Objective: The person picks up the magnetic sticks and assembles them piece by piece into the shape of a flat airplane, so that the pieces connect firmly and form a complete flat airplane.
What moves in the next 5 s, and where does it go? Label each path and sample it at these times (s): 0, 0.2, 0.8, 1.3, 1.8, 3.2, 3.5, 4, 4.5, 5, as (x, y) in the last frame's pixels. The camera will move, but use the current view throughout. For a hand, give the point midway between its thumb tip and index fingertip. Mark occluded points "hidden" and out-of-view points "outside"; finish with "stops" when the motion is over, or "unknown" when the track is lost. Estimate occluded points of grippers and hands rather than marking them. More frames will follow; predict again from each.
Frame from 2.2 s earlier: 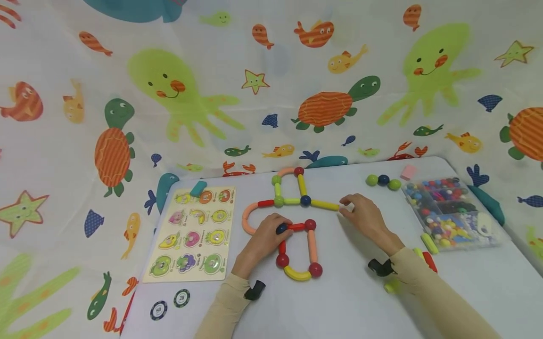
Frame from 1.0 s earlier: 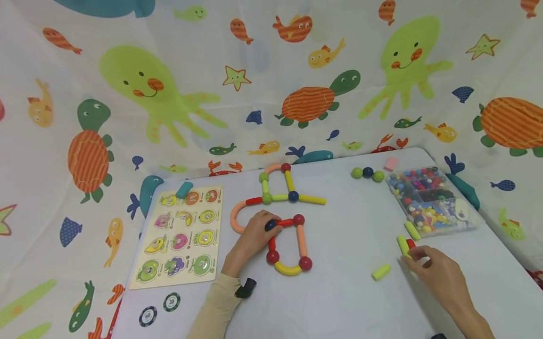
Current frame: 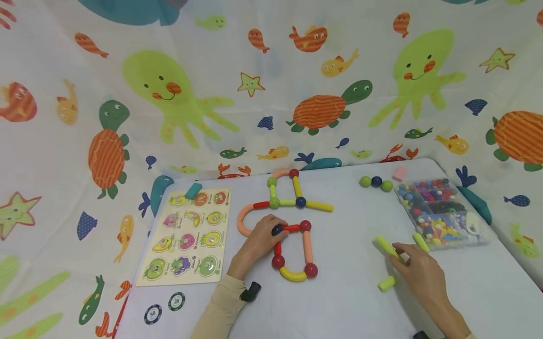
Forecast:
long light-green magnetic stick: (389, 249) (371, 238) (334, 224) (323, 222) stops
green magnetic ball: (365, 182) (365, 182) (365, 182) (365, 182) (365, 182) (363, 185) (361, 188) (349, 198) (338, 212) (338, 212)
left hand: (284, 231) (284, 231) (283, 231) (283, 231) (283, 231) (283, 231) (283, 231) (284, 231) (283, 230) (295, 225)
right hand: (388, 254) (369, 242) (332, 228) (321, 225) (327, 219) (360, 180) (357, 186) (343, 200) (334, 210) (333, 210)

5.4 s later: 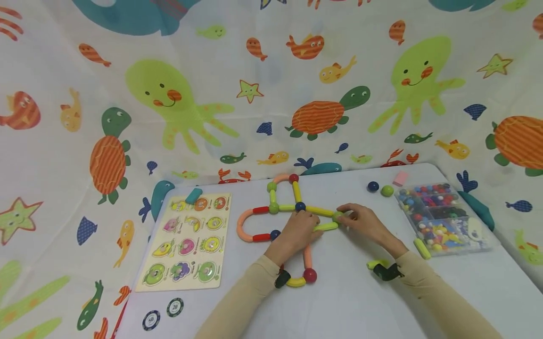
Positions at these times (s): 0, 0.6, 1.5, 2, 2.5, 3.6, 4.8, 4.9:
short light-green magnetic stick: (376, 264) (376, 264) (376, 264) (376, 264) (376, 264) (376, 264) (364, 223) (360, 217)
left hand: (316, 229) (314, 228) (313, 214) (312, 211) (313, 210) (304, 222) (285, 232) (285, 232)
right hand: (334, 215) (336, 216) (335, 220) (335, 219) (334, 217) (359, 229) (358, 226) (354, 220)

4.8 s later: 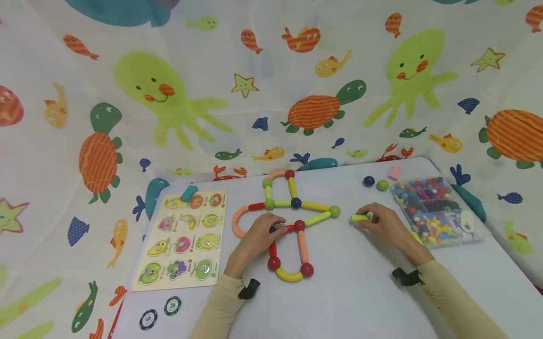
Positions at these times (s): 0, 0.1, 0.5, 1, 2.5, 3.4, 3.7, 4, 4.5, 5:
short light-green magnetic stick: (361, 218) (357, 212) (346, 205) stops
short red magnetic stick: hidden hidden hidden hidden (414, 254) (360, 222) (350, 217) stops
right hand: (354, 221) (351, 215) (341, 207) (346, 206) (405, 254) (355, 224) (344, 220) (340, 220) (341, 217) (363, 187)

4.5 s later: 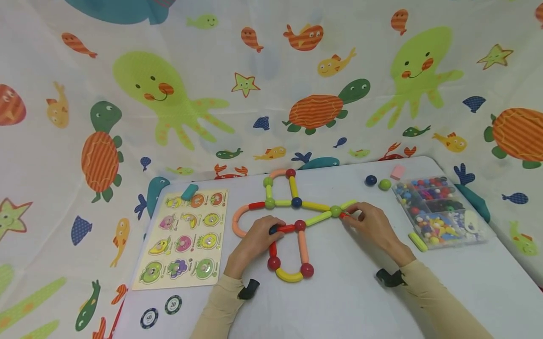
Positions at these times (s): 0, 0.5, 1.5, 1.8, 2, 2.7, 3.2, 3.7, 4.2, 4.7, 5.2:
dark blue magnetic ball: (371, 181) (371, 181) (366, 181) (363, 183) (365, 185) (361, 199) stops
green magnetic ball: (385, 185) (385, 185) (385, 185) (385, 185) (385, 185) (385, 185) (385, 185) (385, 185) (384, 185) (384, 187) (383, 198)
right hand: (343, 217) (366, 187) (363, 181) (361, 182) (362, 185) (357, 198) (357, 199) (360, 194) (374, 179) (378, 183) (379, 194)

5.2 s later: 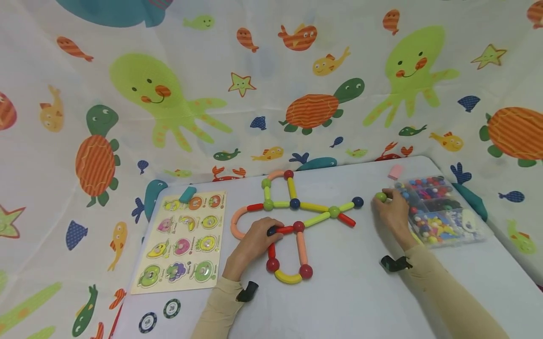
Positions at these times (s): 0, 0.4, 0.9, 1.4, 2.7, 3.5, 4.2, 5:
green magnetic ball: (381, 198) (375, 219) (364, 227) stops
short light-green magnetic stick: (417, 240) (417, 240) (417, 240) (417, 240) (417, 237) (417, 243) (413, 246) (384, 215)
right hand: (377, 195) (371, 216) (358, 225) (354, 226) (403, 231) (410, 239) (407, 244) (377, 216)

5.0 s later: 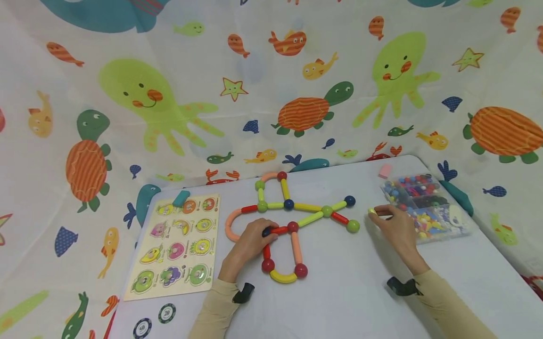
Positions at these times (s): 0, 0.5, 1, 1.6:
short light-green magnetic stick: (376, 213) (352, 211) stops
right hand: (369, 213) (351, 207) stops

